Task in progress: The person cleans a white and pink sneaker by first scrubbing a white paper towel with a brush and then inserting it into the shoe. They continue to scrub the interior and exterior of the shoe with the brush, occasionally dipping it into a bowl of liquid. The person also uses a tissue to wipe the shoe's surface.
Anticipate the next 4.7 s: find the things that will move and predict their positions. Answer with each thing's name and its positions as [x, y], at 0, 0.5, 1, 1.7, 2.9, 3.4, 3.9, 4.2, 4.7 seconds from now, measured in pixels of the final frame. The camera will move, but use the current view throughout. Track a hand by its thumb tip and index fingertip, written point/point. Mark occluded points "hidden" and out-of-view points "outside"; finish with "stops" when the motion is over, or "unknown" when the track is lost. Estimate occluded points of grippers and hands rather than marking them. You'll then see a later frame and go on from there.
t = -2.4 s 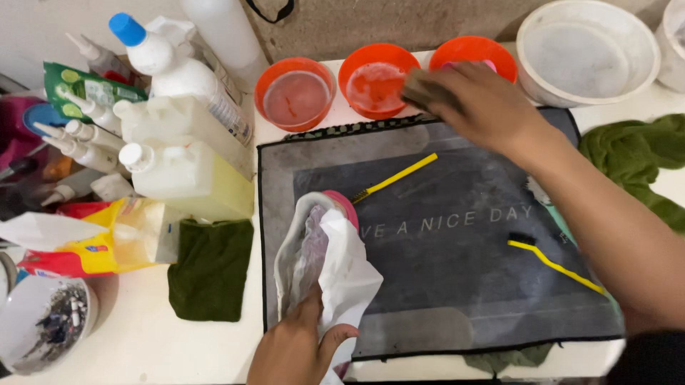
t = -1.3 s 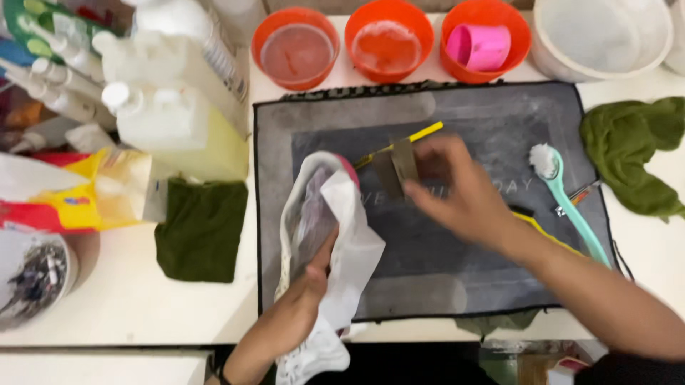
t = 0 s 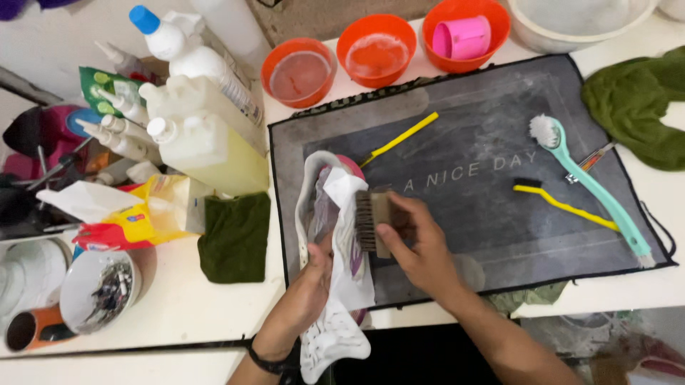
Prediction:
white and pink sneaker: [330, 257] [328, 254] [327, 250] [328, 251] [340, 255] [347, 254] [346, 258] stops
wooden scrub brush: [372, 222] [379, 249] [358, 268] [376, 265] [391, 210] [412, 181] [407, 235] [414, 241] [411, 255]
white paper tissue: [348, 241] [346, 235] [343, 219] [344, 220] [366, 249] [368, 238] [365, 269] [366, 269] [363, 286]
left hand: [311, 246]/[349, 222] [297, 245]/[344, 226] [295, 243]/[347, 219] [337, 243]/[340, 228] [373, 273]/[371, 282] [377, 301]/[334, 248] [375, 233]/[383, 223] [375, 227]/[386, 223] [404, 246]/[388, 226]
right hand: [384, 236]/[390, 203] [383, 274]/[393, 236] [360, 297]/[368, 261] [380, 277]/[390, 245] [403, 224]/[370, 213] [440, 204]/[395, 189] [412, 244]/[427, 215] [412, 252]/[428, 227] [406, 271]/[427, 237]

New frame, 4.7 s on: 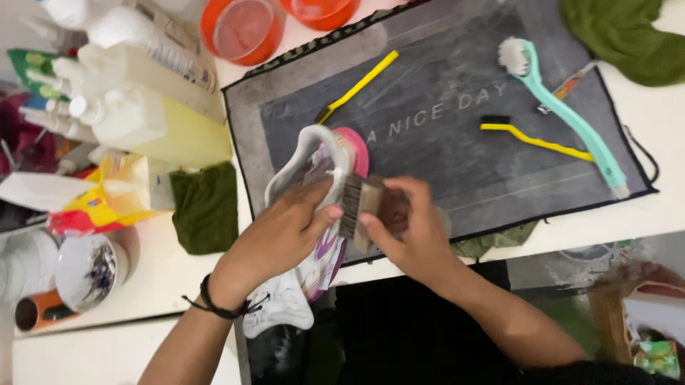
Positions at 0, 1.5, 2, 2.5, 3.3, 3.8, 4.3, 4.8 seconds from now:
white and pink sneaker: [308, 225] [307, 220] [347, 214] [349, 209] [349, 209] [349, 209] [354, 198] [355, 193]
wooden scrub brush: [362, 212] [463, 157] [467, 145] [482, 141] stops
white paper tissue: [324, 246] [329, 215] [321, 199] [317, 192] [317, 192] [317, 192] [331, 186] [329, 186]
white paper tissue: [45, 191] [45, 191] [45, 191] [45, 191] [341, 334] [336, 223] [340, 237] [334, 232]
left hand: [347, 204]/[341, 184] [281, 200]/[290, 156] [307, 276]/[314, 235] [42, 207]/[11, 159] [315, 358]/[309, 348] [261, 249]/[239, 227] [317, 268]/[311, 257] [293, 261]/[300, 254]
right hand: [365, 228]/[386, 190] [476, 154]/[475, 142] [508, 140]/[488, 122] [545, 171]/[540, 157] [347, 345]/[346, 334] [357, 197]/[368, 194] [326, 288]/[322, 241] [368, 237]/[351, 236]

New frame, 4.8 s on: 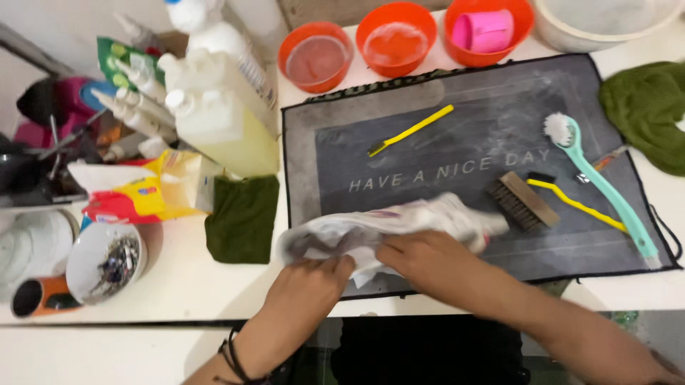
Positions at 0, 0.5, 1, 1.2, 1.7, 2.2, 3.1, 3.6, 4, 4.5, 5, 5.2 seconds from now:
white and pink sneaker: [391, 230] [348, 215] [355, 216] [353, 218] [353, 216] [350, 217] [357, 215] [353, 215] [355, 218] [354, 220] stops
wooden scrub brush: [523, 201] [508, 194] [491, 188] [458, 64] [383, 31] [384, 92] [386, 248] [396, 230] [404, 198] [413, 205] [407, 253] [370, 296]
white paper tissue: [369, 219] [328, 211] [334, 211] [332, 213] [331, 224] [330, 220] [339, 209] [336, 209] [339, 211] [340, 209] [334, 214] [336, 215]
white paper tissue: [364, 265] [366, 234] [371, 242] [374, 243] [377, 245] [374, 249] [352, 265] [339, 272] [339, 278] [343, 275] [349, 274] [345, 264]
left hand: [329, 286]/[338, 280] [372, 300]/[334, 278] [366, 268]/[359, 218] [368, 277]/[366, 233] [368, 280]/[373, 242] [358, 260]/[367, 227] [369, 255]/[372, 231] [363, 253]/[367, 244] [364, 260]/[360, 260] [360, 254]/[365, 236] stops
right hand: [409, 273]/[395, 269] [443, 219]/[443, 183] [497, 212]/[499, 198] [461, 92]/[460, 59] [394, 49]/[382, 20] unknown

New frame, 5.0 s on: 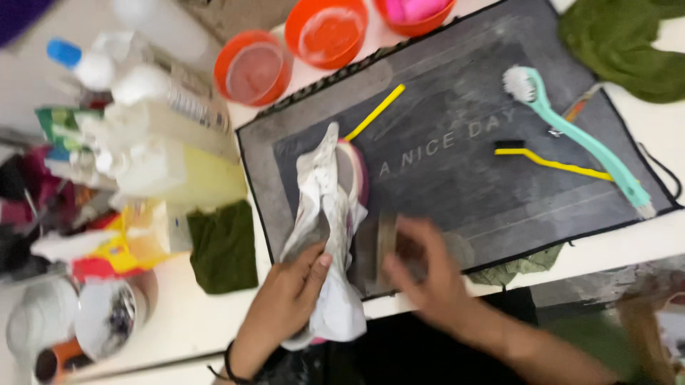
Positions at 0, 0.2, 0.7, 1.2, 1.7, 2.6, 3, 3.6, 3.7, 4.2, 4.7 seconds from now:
white and pink sneaker: [324, 225] [322, 230] [328, 225] [319, 223] [316, 237] [264, 296] [269, 282] [274, 264] [271, 262] [292, 255] [299, 248]
wooden scrub brush: [378, 251] [349, 301] [370, 245] [377, 232] [368, 301] [362, 306] [324, 326] [266, 343] [255, 332] [338, 305] [355, 327]
white paper tissue: [303, 222] [299, 226] [306, 222] [298, 226] [294, 249] [232, 306] [236, 291] [249, 273] [246, 268] [273, 265] [281, 257]
white paper tissue: [339, 273] [325, 266] [334, 262] [334, 252] [332, 262] [278, 313] [284, 291] [287, 251] [281, 249] [304, 264] [312, 261]
left hand: [328, 265]/[333, 246] [320, 266]/[335, 244] [332, 263]/[335, 262] [342, 277]/[324, 254] [331, 319]/[324, 293] [326, 377]/[268, 300] [346, 329]/[265, 305] [349, 330]/[268, 294] [347, 342]/[268, 292] [340, 362]/[276, 280] [316, 366]/[275, 284]
right hand: [384, 266]/[393, 227] [365, 317]/[373, 279] [371, 249]/[392, 219] [387, 234]/[402, 204] [385, 302]/[390, 263] [398, 280]/[410, 255] [387, 308]/[396, 290] [322, 308]/[329, 315] [324, 312]/[318, 315] [383, 308]/[385, 278] [367, 349]/[370, 328]

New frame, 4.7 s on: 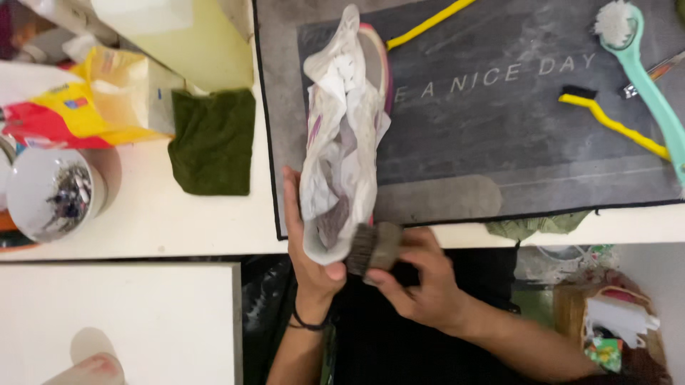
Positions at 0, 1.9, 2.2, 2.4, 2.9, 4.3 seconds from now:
white and pink sneaker: [345, 139] [347, 122] [347, 122] [347, 122] [347, 122] [348, 104]
wooden scrub brush: [375, 251] [503, 133] stops
white paper tissue: [320, 144] [315, 122] [315, 122] [315, 122] [315, 122] [320, 104]
white paper tissue: [364, 155] [375, 128] [375, 128] [375, 128] [375, 128] [381, 115]
white paper tissue: [32, 81] [4, 57] outside [56, 130] [379, 309] [387, 193]
left hand: [337, 281]/[288, 188] outside outside outside/[4, 167] [301, 318]/[326, 298] [391, 227]/[364, 203]
right hand: [372, 280]/[379, 260] [570, 138]/[567, 124] [572, 152]/[567, 133] [490, 203]/[482, 178] [441, 304]/[436, 286] [400, 235]/[402, 209]

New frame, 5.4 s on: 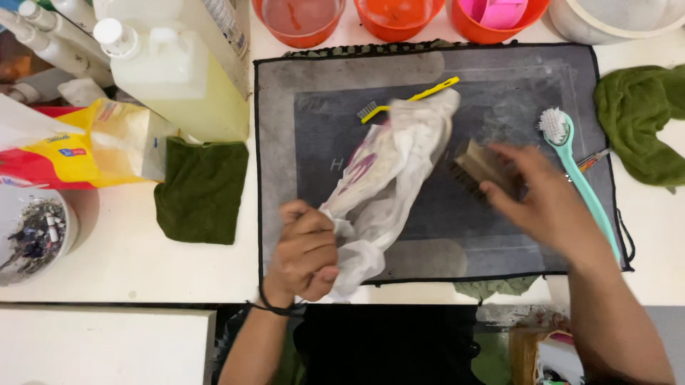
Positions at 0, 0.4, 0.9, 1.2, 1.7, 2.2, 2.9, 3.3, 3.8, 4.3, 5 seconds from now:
white and pink sneaker: [385, 192] [376, 188] [371, 184] [391, 181] [435, 180] [449, 180] [441, 193] [445, 209] [436, 189] [435, 191] [442, 193]
wooden scrub brush: [482, 173] [483, 20] outside outside [393, 3] [357, 199] [379, 174] [367, 175] [367, 200] [361, 247] [362, 174]
white paper tissue: [364, 171] [358, 167] [353, 164] [373, 161] [421, 158] [452, 163] hidden hidden hidden [427, 174] hidden
white paper tissue: [398, 209] [387, 205] [379, 205] [386, 206] [424, 204] [415, 214] [402, 227] [424, 222] [433, 211] [441, 202] [401, 224]
white paper tissue: [351, 257] [327, 249] [320, 241] [318, 216] [353, 192] [353, 212] [353, 215] [354, 218] [351, 208] [355, 197] [353, 211]
left hand: [337, 276]/[325, 272] [292, 309]/[316, 245] [312, 267]/[310, 227] [303, 228]/[322, 201] [331, 223]/[355, 167] [325, 223]/[358, 170] [330, 224]/[351, 170] [335, 223]/[352, 174] [348, 249]/[326, 173] [350, 234]/[344, 179] [353, 234]/[339, 175]
right hand: [488, 197]/[489, 155] [492, 46]/[494, 3] [409, 0]/outside unknown

